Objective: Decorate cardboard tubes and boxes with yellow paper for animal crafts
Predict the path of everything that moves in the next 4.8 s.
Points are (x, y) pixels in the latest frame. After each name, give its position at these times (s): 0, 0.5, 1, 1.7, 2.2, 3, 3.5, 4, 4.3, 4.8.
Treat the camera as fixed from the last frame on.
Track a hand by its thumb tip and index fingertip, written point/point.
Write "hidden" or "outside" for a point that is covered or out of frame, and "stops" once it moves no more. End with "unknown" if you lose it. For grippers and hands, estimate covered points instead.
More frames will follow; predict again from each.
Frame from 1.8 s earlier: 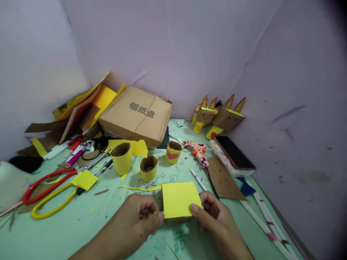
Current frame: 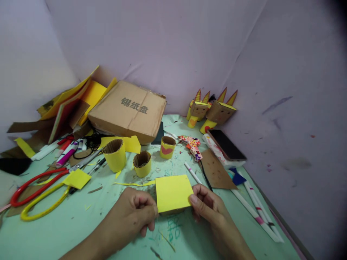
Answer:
small cardboard box with yellow paper top: (174, 194) (174, 195) (168, 209) (173, 184) (172, 176) stops
short yellow paper strip: (174, 207) (173, 207) (174, 234) (162, 220) (165, 223) (159, 220) (156, 218) (151, 218) (162, 222) (152, 209)
left hand: (158, 212)/(154, 226) (156, 214)/(153, 230) (148, 239)/(138, 252) (140, 224)/(137, 236) (144, 227)/(143, 243) (145, 238)/(137, 249) (148, 216)/(147, 227) unknown
right hand: (190, 194)/(193, 202) (188, 195)/(192, 203) (195, 236)/(190, 226) (181, 194)/(166, 165) (180, 220)/(166, 204) (162, 239)/(156, 247) (161, 221)/(156, 228) (149, 219)/(147, 206) (149, 228)/(146, 208) (171, 217)/(159, 242)

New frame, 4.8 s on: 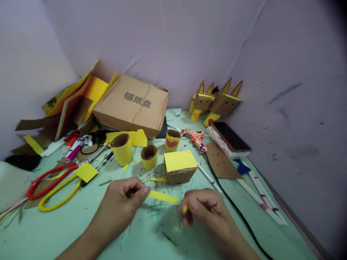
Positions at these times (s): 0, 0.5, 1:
short yellow paper strip: (163, 197) (165, 193) (169, 200)
left hand: (151, 187)/(143, 201) (151, 186)/(145, 202) (160, 197)/(152, 209)
right hand: (183, 203)/(172, 226) (178, 201)/(171, 204) (236, 170)/(233, 175)

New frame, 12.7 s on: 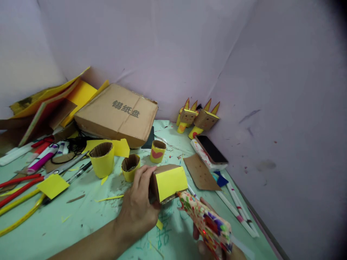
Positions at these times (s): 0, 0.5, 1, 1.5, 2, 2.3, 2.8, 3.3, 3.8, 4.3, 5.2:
small cardboard box with yellow paper top: (169, 184) (166, 179) (168, 178) (165, 177) stops
short yellow paper strip: (159, 225) (159, 225) (159, 225) (159, 225) (159, 225) (150, 215) (153, 219) (163, 202) (166, 176) (166, 179) (168, 175)
floral patterned hot glue gun: hidden (225, 178) (183, 156) (180, 151) (180, 156) stops
left hand: (161, 194)/(155, 167) (161, 192)/(157, 165) (160, 190)/(152, 164) (159, 187)/(149, 163) (143, 200)/(147, 182) (137, 201)/(143, 204) (139, 210)/(144, 214) (148, 198)/(151, 204) (155, 177)/(151, 181) (154, 179)/(146, 177) (155, 176)/(150, 179)

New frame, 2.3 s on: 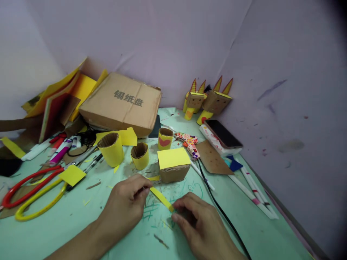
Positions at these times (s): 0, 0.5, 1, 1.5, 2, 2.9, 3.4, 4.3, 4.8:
short yellow paper strip: (162, 199) (165, 202) (174, 187) (175, 162) (176, 165) (177, 162) (177, 163) stops
left hand: (149, 186)/(154, 189) (152, 194)/(156, 197) (158, 183)/(162, 188) (163, 163)/(160, 167) (163, 165)/(155, 163) (164, 162)/(159, 165) (165, 163)/(158, 166) (167, 163)/(158, 166) (154, 157)/(154, 164)
right hand: (178, 216)/(173, 214) (175, 214)/(169, 203) (189, 185)/(191, 199) (189, 162)/(195, 172) (189, 162)/(196, 173) (193, 158)/(196, 167) (191, 160)/(193, 160) (192, 161)/(193, 166) (199, 158)/(199, 167)

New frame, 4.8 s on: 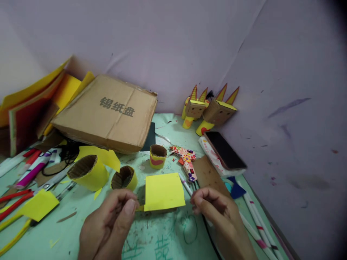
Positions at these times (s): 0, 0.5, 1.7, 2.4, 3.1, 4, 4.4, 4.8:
short yellow paper strip: (165, 206) (165, 205) (166, 211) (167, 210) (155, 216) (165, 207) (169, 206) (169, 207)
right hand: (195, 196)/(195, 206) (185, 203)/(188, 209) (188, 204)/(191, 212) (176, 219)/(182, 218) (153, 215)/(159, 210) (169, 196)/(179, 171) (186, 190)/(189, 169) (188, 194)/(192, 172)

